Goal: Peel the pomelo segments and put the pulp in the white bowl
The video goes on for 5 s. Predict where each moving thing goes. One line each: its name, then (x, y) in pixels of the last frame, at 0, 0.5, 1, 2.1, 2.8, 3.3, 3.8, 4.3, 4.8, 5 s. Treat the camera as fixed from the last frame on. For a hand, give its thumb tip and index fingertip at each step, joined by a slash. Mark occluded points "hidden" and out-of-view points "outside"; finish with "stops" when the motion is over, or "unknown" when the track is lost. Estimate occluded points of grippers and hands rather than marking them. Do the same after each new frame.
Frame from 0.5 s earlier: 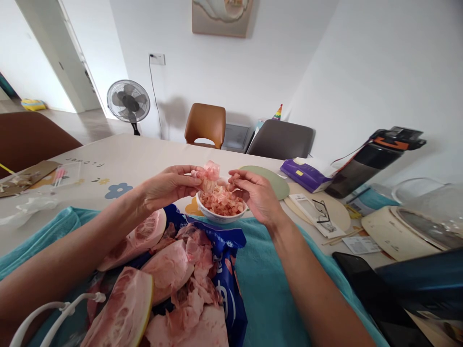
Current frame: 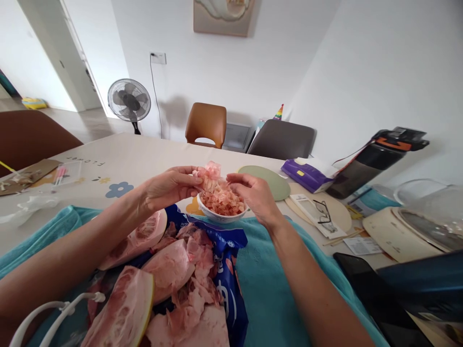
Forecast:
pink pomelo segment: (209, 175) (210, 178) (210, 177) (203, 180) (203, 190) (200, 183) (197, 178) (199, 183) stops
left hand: (205, 182)/(208, 178) (206, 182)/(211, 176) (207, 182)/(208, 175) (215, 184)/(210, 183) (210, 189)/(208, 196) (213, 189)/(206, 192) (210, 180)/(200, 190) (210, 179)/(205, 189) (210, 178)/(209, 187) (210, 181)/(212, 187)
right hand: (230, 183)/(225, 179) (220, 185)/(214, 181) (222, 184)/(220, 185) (210, 186)/(213, 189) (214, 193)/(213, 194) (209, 191)/(212, 195) (222, 181)/(225, 183) (226, 177)/(224, 179) (227, 174)/(223, 183) (214, 183)/(210, 185)

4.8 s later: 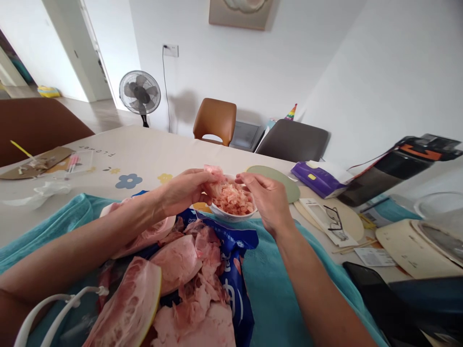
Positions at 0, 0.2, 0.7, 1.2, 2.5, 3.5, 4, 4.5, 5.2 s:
pink pomelo segment: (213, 179) (216, 181) (215, 182) (215, 178) (224, 176) (222, 184) (222, 186) (210, 172) (204, 178)
left hand: (223, 176)/(222, 185) (224, 179)/(225, 185) (223, 179)/(220, 186) (219, 181)/(222, 181) (225, 181)/(230, 185) (221, 188)/(221, 193) (223, 192)/(224, 195) (219, 185)/(219, 181) (232, 176)/(227, 191)
right hand: (241, 173)/(235, 181) (228, 181)/(223, 183) (228, 183)/(226, 188) (236, 182)/(240, 189) (232, 181)/(226, 186) (232, 183)/(232, 193) (239, 170)/(238, 184) (249, 169)/(243, 177) (232, 178)/(225, 180)

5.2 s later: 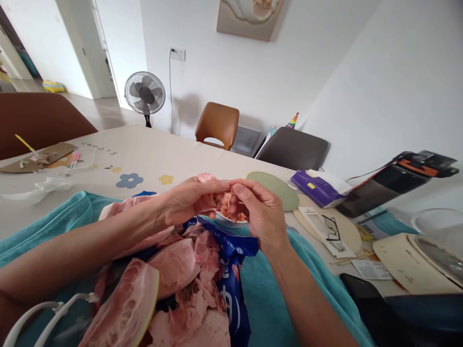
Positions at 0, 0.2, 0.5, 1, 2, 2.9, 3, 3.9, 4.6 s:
pink pomelo segment: (208, 183) (208, 181) (204, 179) (218, 180) (222, 180) (213, 175) (212, 175) (205, 242) (190, 185)
left hand: (235, 183)/(230, 197) (234, 185)/(221, 197) (232, 184)/(211, 191) (229, 194)/(230, 200) (236, 194)/(232, 197) (234, 186)/(222, 191) (234, 183)/(219, 191) (212, 263)/(214, 274) (215, 197)/(187, 212)
right hand: (235, 185)/(228, 186) (234, 185)/(227, 187) (239, 181)/(236, 176) (234, 185)/(231, 184) (238, 182)/(235, 184) (249, 181)/(246, 179) (249, 182)/(245, 179) (237, 188)/(233, 189) (249, 190)/(242, 188)

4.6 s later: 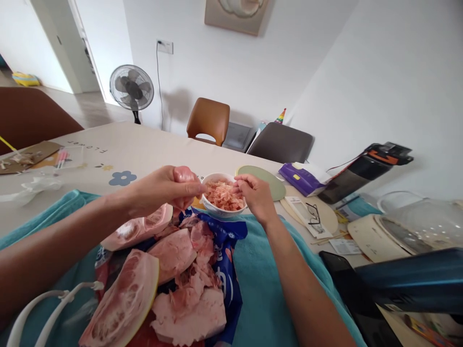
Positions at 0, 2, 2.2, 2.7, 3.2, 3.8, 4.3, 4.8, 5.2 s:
pink pomelo segment: (184, 177) (185, 162) (183, 161) (186, 164) (198, 167) (205, 170) (212, 171) (214, 172) (214, 175)
left hand: (208, 187)/(182, 202) (197, 169)/(194, 161) (198, 169)/(192, 162) (198, 169)/(192, 164) (204, 178)/(206, 165) (213, 181)/(220, 160) (216, 180)/(226, 173) (217, 181)/(220, 181) (217, 181)/(224, 176)
right hand: (239, 182)/(233, 180) (224, 179)/(224, 184) (226, 174)/(225, 181) unknown

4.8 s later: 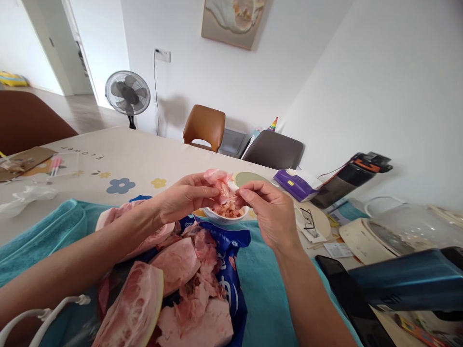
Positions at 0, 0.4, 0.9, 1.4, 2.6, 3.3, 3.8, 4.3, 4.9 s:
pink pomelo segment: (219, 182) (219, 185) (217, 182) (221, 181) (230, 195) (226, 198) (226, 199) (221, 201) (218, 205)
left hand: (223, 191)/(226, 191) (223, 191)/(230, 186) (223, 187)/(227, 181) (224, 186)/(222, 187) (229, 199)/(225, 191) (221, 205)/(224, 199) (220, 199)/(224, 199) (220, 198)/(227, 193) (218, 191)/(205, 198)
right hand: (241, 187)/(241, 191) (231, 199)/(224, 192) (236, 207)/(235, 211) (231, 191)/(229, 194) (239, 186)/(233, 190) (232, 189)/(227, 197) (231, 190)/(230, 199) (252, 181)/(253, 197) (213, 279)/(191, 276)

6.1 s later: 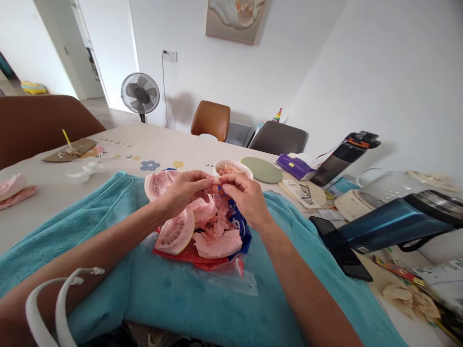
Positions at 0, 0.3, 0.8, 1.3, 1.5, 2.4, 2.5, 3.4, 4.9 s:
pink pomelo segment: (217, 182) (214, 186) (213, 187) (213, 189) (204, 185) stops
left hand: (217, 180)/(213, 185) (217, 186)/(213, 190) (214, 184)/(212, 188) (210, 186)/(212, 193) (207, 178)/(206, 183) (205, 178)/(202, 180) (205, 179)/(201, 181) (204, 174)/(202, 177) (204, 175)/(204, 178)
right hand: (223, 184)/(217, 181) (215, 185)/(217, 187) (214, 185)/(216, 186) (218, 191)/(223, 189) (223, 186)/(226, 185) (245, 159)/(248, 156) (241, 161)/(241, 158) (214, 184)/(215, 177) (216, 186)/(211, 181)

